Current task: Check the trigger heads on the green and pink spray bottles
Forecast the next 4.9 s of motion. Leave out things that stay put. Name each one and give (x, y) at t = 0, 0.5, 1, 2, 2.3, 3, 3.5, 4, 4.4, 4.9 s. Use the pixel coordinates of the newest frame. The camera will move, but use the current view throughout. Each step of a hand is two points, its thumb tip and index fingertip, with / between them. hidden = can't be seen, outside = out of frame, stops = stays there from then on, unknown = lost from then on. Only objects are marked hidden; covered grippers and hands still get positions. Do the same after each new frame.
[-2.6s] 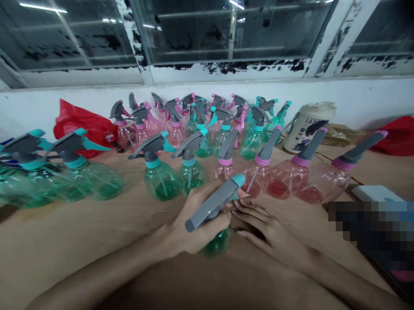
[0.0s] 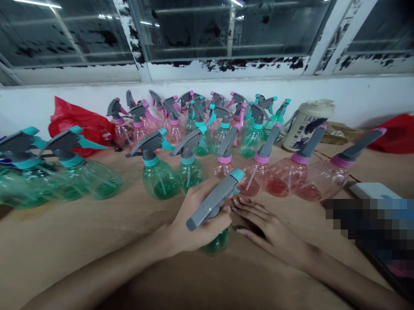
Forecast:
green spray bottle with grey trigger head: (214, 221) (214, 222) (212, 225) (137, 218) (106, 195) (120, 179) (121, 172) stops
green spray bottle with grey trigger head: (157, 170) (157, 170) (157, 170) (157, 170) (157, 170) (157, 170) (157, 175) (154, 192) (151, 252) (208, 229)
left hand: (222, 208)/(227, 209) (225, 211)/(235, 203) (228, 207)/(236, 207) (137, 221)/(135, 194) (98, 192)/(99, 177) (116, 171)/(115, 176) (112, 184)/(104, 164) (90, 241)/(95, 217) (170, 264)/(171, 208) (226, 220)/(232, 199)
right hand: (243, 232)/(232, 208) (242, 232)/(233, 208) (243, 233)/(232, 209) (229, 230)/(223, 213) (195, 220)/(193, 211) (152, 187)/(162, 164) (141, 189)/(161, 160) (138, 212)/(161, 185) (138, 301)/(155, 236) (201, 273)/(211, 220)

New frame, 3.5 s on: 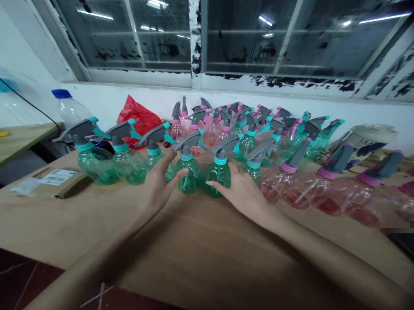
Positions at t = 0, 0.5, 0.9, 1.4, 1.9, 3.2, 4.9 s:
green spray bottle with grey trigger head: (219, 170) (219, 184) (241, 235) (284, 225) (297, 221) (291, 219) (295, 217)
left hand: (187, 171)/(180, 153) (187, 215)/(184, 196) (282, 245)/(266, 198) (313, 219)/(318, 201) (314, 214)/(328, 208) (306, 213)/(317, 203) (307, 209)/(307, 210)
right hand: (211, 180)/(224, 157) (212, 199)/(226, 179) (235, 276)/(235, 222) (287, 264)/(282, 218) (303, 236)/(295, 212) (303, 236)/(289, 224) (303, 238)/(289, 217)

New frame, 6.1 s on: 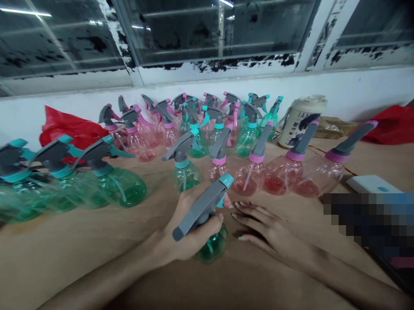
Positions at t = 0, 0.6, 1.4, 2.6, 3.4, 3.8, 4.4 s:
left hand: (219, 213)/(229, 210) (220, 214)/(228, 207) (220, 214)/(227, 208) (220, 211)/(228, 205) (222, 211)/(231, 201) (218, 213)/(227, 206) (220, 214)/(227, 205)
right hand: (243, 239)/(233, 218) (243, 238)/(235, 214) (244, 237)/(235, 210) (244, 238)/(234, 213) (244, 235)/(240, 202) (243, 238)/(234, 214) (243, 237)/(234, 211)

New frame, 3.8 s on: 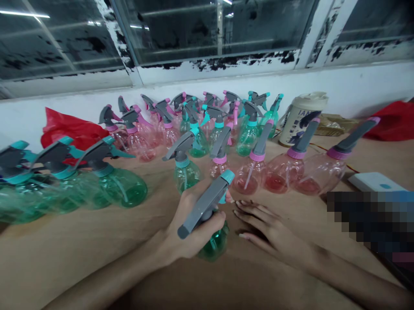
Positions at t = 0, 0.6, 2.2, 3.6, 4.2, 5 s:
green spray bottle with grey trigger head: (209, 223) (210, 222) hidden (145, 212) (153, 182) (153, 175)
green spray bottle with grey trigger head: (185, 170) (185, 170) (185, 170) (185, 170) (187, 174) (187, 195)
right hand: (245, 236)/(235, 213) (245, 236)/(235, 210) (245, 236)/(234, 212) (216, 211)/(215, 195) (177, 186)/(194, 155) (175, 215)/(193, 192)

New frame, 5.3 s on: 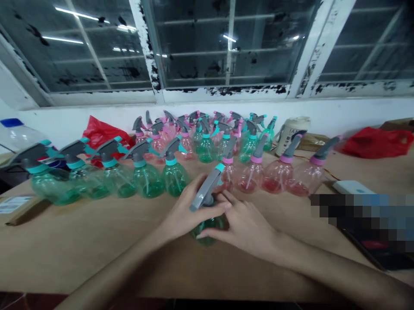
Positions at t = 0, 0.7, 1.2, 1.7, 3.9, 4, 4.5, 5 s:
green spray bottle with grey trigger head: (208, 211) (223, 201) (225, 200) (224, 199) stops
left hand: (225, 202)/(221, 176) (231, 189)/(241, 178) (231, 188)/(235, 187) (233, 188)/(234, 188) (230, 189)/(232, 189) (231, 188)/(234, 188) (229, 188)/(229, 186) (230, 189)/(228, 186)
right hand: (200, 234)/(208, 201) (243, 221)/(235, 205) (244, 217)/(235, 205) (246, 218)/(236, 203) (247, 220)/(239, 201) stops

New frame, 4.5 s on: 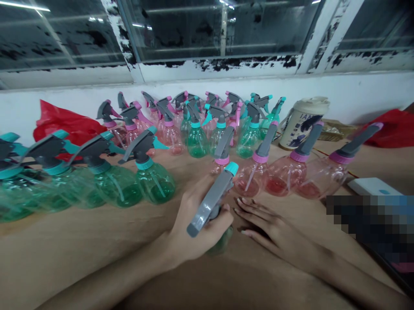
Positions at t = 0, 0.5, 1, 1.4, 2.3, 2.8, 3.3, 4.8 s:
left hand: (222, 206)/(222, 206) (223, 208)/(221, 208) (224, 206)/(223, 207) (225, 206)/(232, 205) (220, 202)/(227, 200) (222, 204)/(228, 198) unknown

